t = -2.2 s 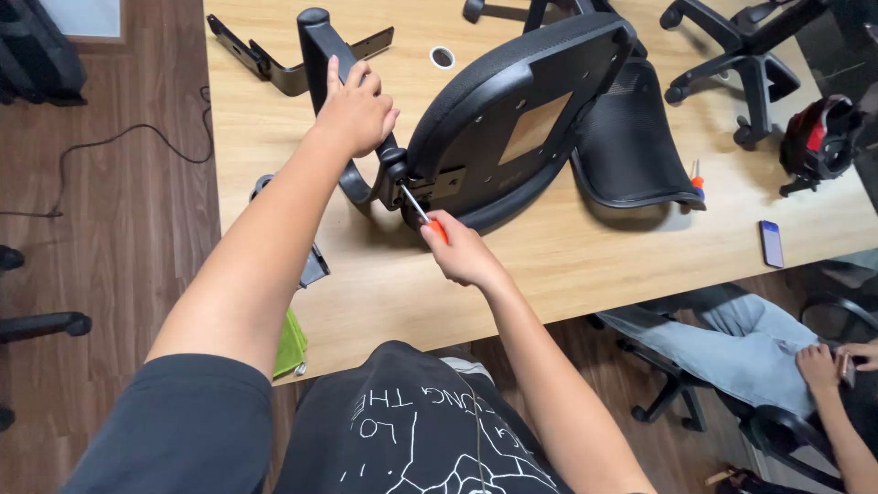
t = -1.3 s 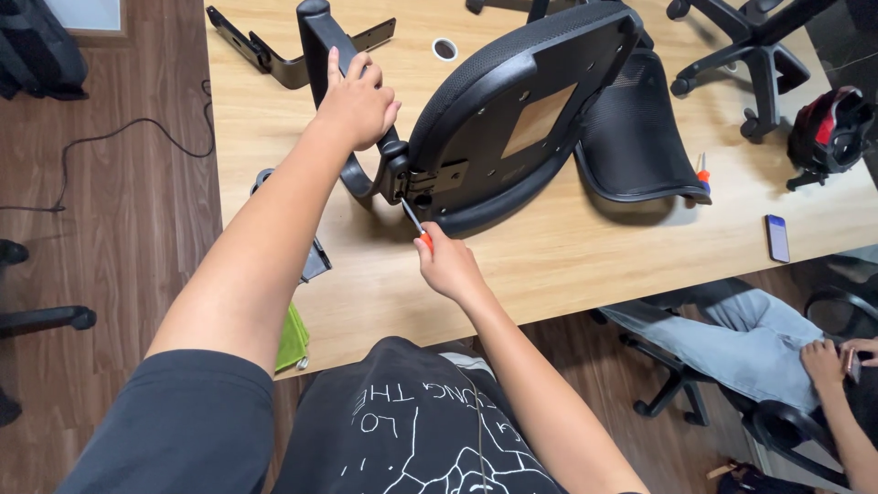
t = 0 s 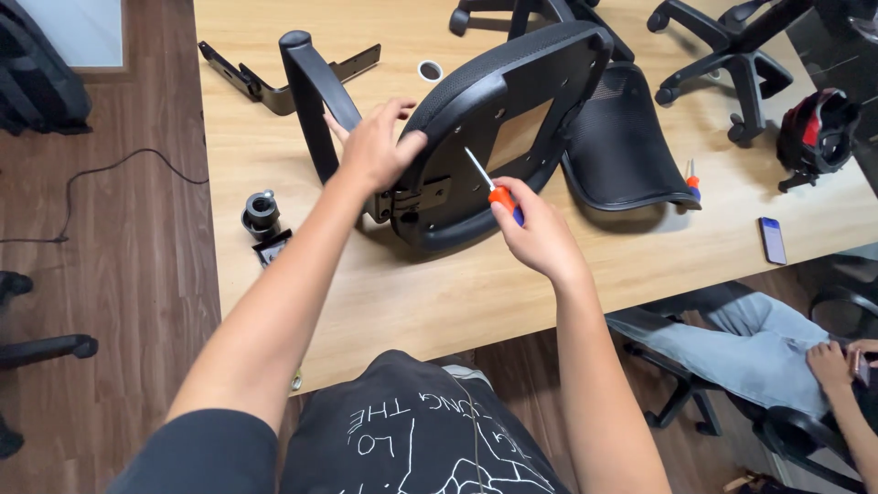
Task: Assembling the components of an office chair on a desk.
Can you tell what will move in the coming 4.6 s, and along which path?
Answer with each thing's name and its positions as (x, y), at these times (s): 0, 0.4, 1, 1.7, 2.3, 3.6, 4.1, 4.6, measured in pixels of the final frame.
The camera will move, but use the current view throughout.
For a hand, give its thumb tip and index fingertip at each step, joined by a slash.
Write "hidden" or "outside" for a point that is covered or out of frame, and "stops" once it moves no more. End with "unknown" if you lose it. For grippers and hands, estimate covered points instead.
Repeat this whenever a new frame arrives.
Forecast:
black chair seat with armrests: (497, 134) (504, 140) (510, 144) (511, 149) (516, 133) stops
orange and blue screwdriver: (499, 198) (496, 191) (500, 188) (497, 189) (489, 219) (461, 261) stops
left hand: (423, 138)/(412, 107) (450, 150)/(434, 89) (448, 154)/(436, 90) (450, 155)/(434, 94) (443, 176)/(413, 103) (432, 183)/(405, 141) stops
right hand: (494, 207)/(495, 183) (493, 197)/(492, 170) (501, 198)/(497, 172) (497, 197)/(494, 167) (486, 226)/(483, 202) (462, 267)/(457, 248) (456, 263)/(456, 250) (461, 251)/(454, 255)

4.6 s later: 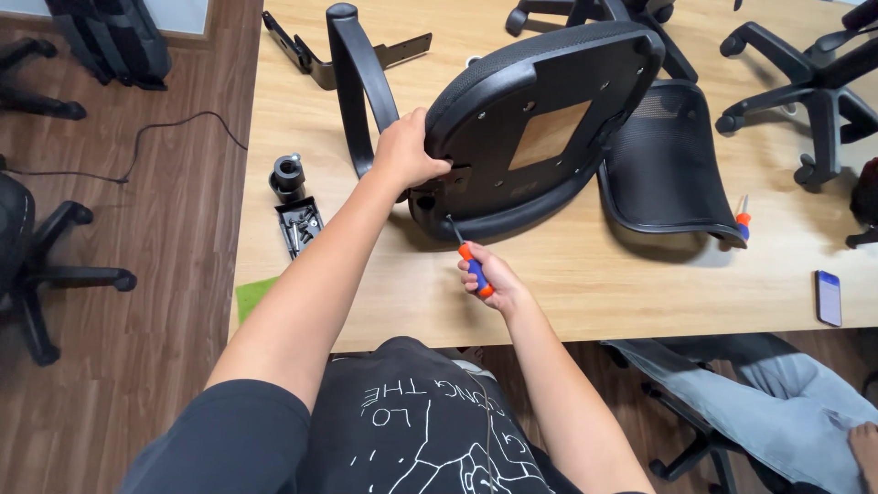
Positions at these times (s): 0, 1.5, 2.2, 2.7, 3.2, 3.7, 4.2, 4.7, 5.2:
right hand: (470, 243)/(463, 247) (462, 256)/(473, 256) (470, 245)/(463, 259) (465, 248)/(461, 264) (466, 254)/(473, 257) (467, 255)/(477, 255) (471, 254)/(482, 254) stops

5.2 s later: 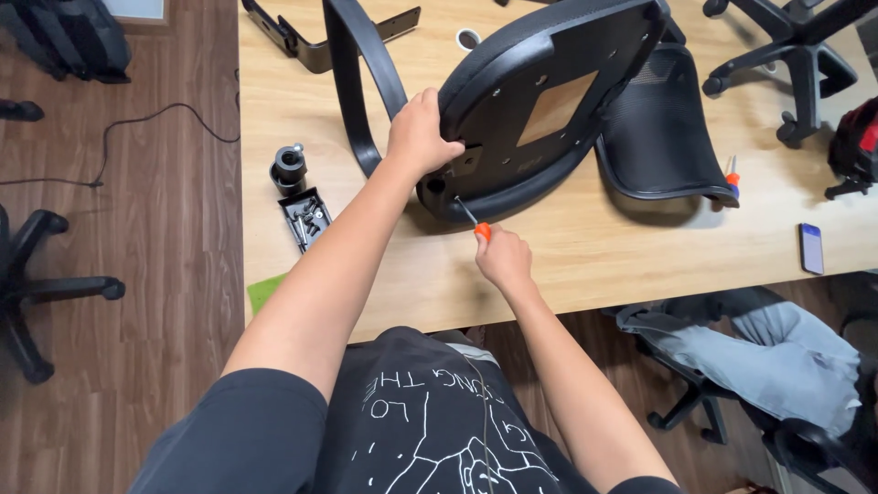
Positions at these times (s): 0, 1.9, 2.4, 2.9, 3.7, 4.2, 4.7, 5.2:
black chair seat with armrests: (540, 106) (567, 98) (576, 94) (580, 85) (573, 91) stops
orange and blue screwdriver: (481, 231) (614, 176) (621, 167) (618, 164) (621, 166) (619, 167) (614, 170) (608, 171)
left hand: (461, 145)/(434, 106) (646, 31)/outside (650, 22)/outside (654, 19)/outside (649, 20)/outside stops
right hand: (478, 233)/(490, 235) (611, 177)/(608, 189) (622, 169)/(618, 172) (620, 167)/(616, 167) (621, 168)/(619, 167) (619, 171)/(620, 166) (614, 172)/(610, 172) (609, 173)/(606, 171)

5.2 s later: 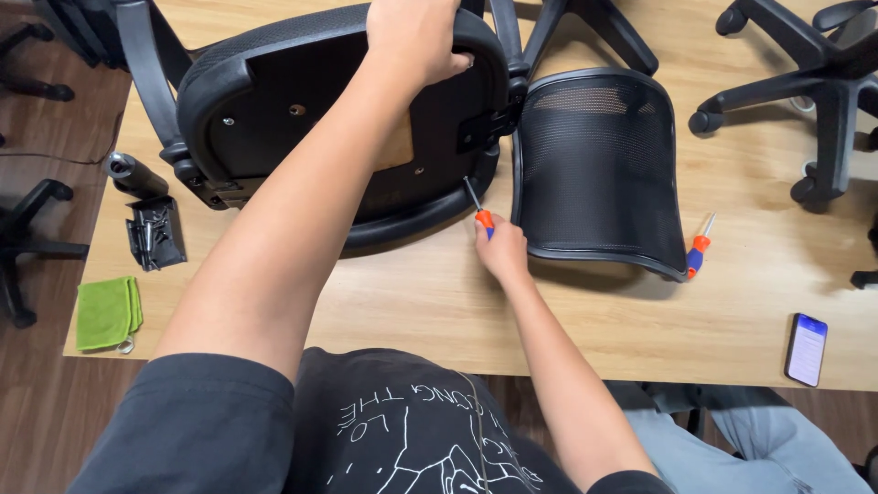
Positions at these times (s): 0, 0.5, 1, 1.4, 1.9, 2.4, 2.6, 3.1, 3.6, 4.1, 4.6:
black chair seat with armrests: (370, 134) (369, 134) (369, 134) (369, 135) (372, 136) (340, 131) (340, 130) (339, 128) (337, 132) (338, 137) (351, 141)
orange and blue screwdriver: (483, 218) (483, 218) (481, 216) (480, 221) (505, 156) (495, 131) (493, 130) (497, 119) (493, 125) (496, 139) (465, 124)
left hand: (465, 59)/(450, 6) (462, 61)/(443, 15) (462, 69)/(443, 11) (462, 69)/(440, 13) (459, 71)/(442, 17) (453, 76)/(435, 33) (452, 77)/(431, 38) (455, 78)/(432, 40) (454, 82)/(434, 36) (454, 86)/(437, 35) (368, 80)/(325, 26)
right hand: (479, 221)/(486, 217) (477, 223)/(489, 226) (477, 219)/(488, 226) (480, 210)/(473, 227) (502, 161)/(505, 172) (490, 133)/(496, 139) (489, 132)/(499, 140) (487, 130)/(504, 135) (484, 133)/(496, 156) (486, 150)/(499, 152) (455, 136)/(470, 120)

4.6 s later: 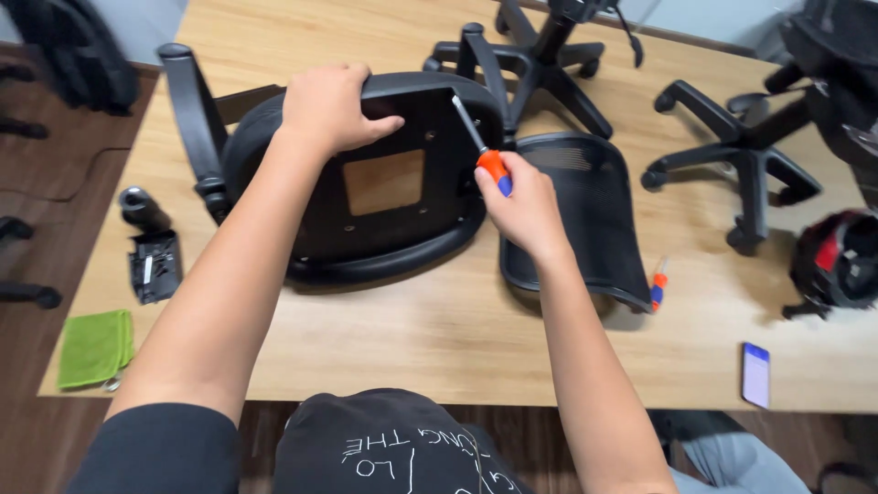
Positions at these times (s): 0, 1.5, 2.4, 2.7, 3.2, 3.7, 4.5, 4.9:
black chair seat with armrests: (368, 178) (370, 176) (370, 176) (370, 176) (370, 176) (370, 176) (376, 185) (381, 200)
orange and blue screwdriver: (490, 161) (328, 133) (167, 229) (215, 264) (241, 274) (232, 288) stops
left hand: (397, 125)/(362, 81) (271, 128)/(268, 115) (135, 196)/(143, 200) (197, 231)/(200, 237) (221, 241)/(219, 244) (192, 228)/(191, 240) (277, 181)/(205, 136) (296, 162)/(260, 151)
right hand: (478, 171)/(488, 159) (305, 143)/(308, 148) (178, 226)/(192, 211) (182, 211)/(193, 204) (166, 217)/(177, 209) (236, 133)/(238, 125) (445, 128)/(495, 81) (463, 134)/(476, 116)

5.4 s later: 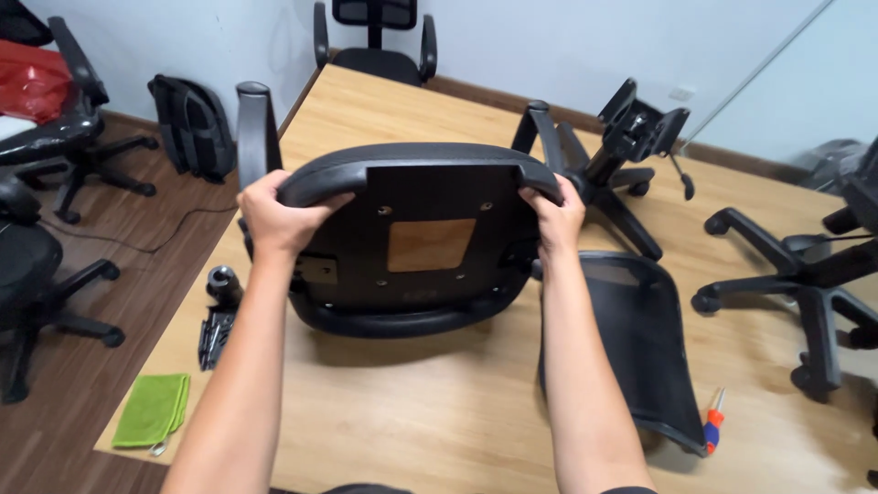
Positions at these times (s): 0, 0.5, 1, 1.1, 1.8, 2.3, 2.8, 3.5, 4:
black chair seat with armrests: (423, 239) (398, 174) (370, 78) (371, 74) (374, 99) (380, 107) (387, 93) stops
left hand: (346, 190)/(315, 178) (327, 113)/(297, 108) (306, 23)/(283, 16) (308, 18)/(286, 9) (322, 38)/(303, 35) (325, 41)/(312, 26) (344, 55)/(330, 32) (540, 98)/(538, 108) (610, 82)/(596, 91)
right hand: (525, 190)/(537, 173) (491, 131)/(506, 116) (453, 55)/(466, 41) (451, 50)/(465, 37) (443, 63)/(457, 57) (448, 71)/(465, 70) (438, 89)/(456, 79) (612, 155)/(613, 150) (675, 124)/(672, 130)

